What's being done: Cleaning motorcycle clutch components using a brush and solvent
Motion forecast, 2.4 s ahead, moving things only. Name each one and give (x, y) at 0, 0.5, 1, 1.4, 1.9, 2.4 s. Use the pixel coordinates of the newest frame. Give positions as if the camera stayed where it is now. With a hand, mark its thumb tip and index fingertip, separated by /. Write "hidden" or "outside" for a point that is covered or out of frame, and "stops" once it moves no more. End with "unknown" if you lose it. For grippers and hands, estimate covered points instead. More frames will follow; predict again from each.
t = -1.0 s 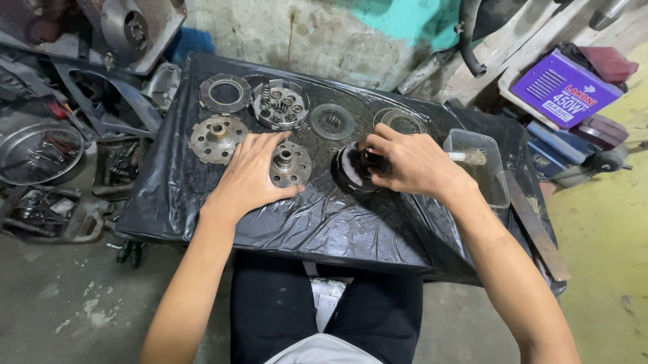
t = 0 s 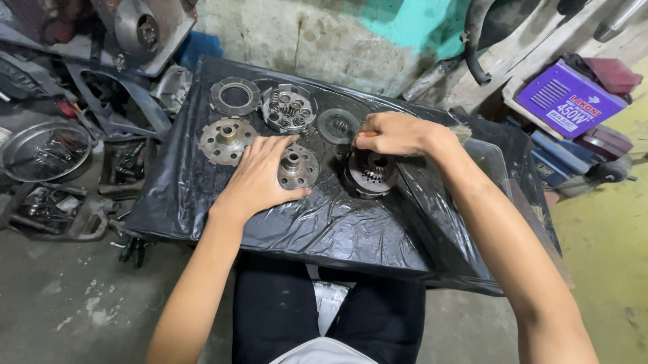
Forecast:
orange-handled paintbrush: (415, 140) (450, 147) (473, 180) (444, 141) (424, 146) (456, 168)
round clutch assembly with center gear: (371, 171) (386, 159) stops
left hand: (305, 196)/(297, 138) (307, 196)/(299, 136) (304, 195)/(288, 134) (279, 211)/(251, 156) (283, 207)/(254, 152) (308, 199)/(293, 134)
right hand: (353, 143)/(373, 150) (388, 150)/(391, 146) (416, 171)/(415, 169) (385, 149)/(391, 147) (369, 161)/(375, 151) (400, 164)/(408, 162)

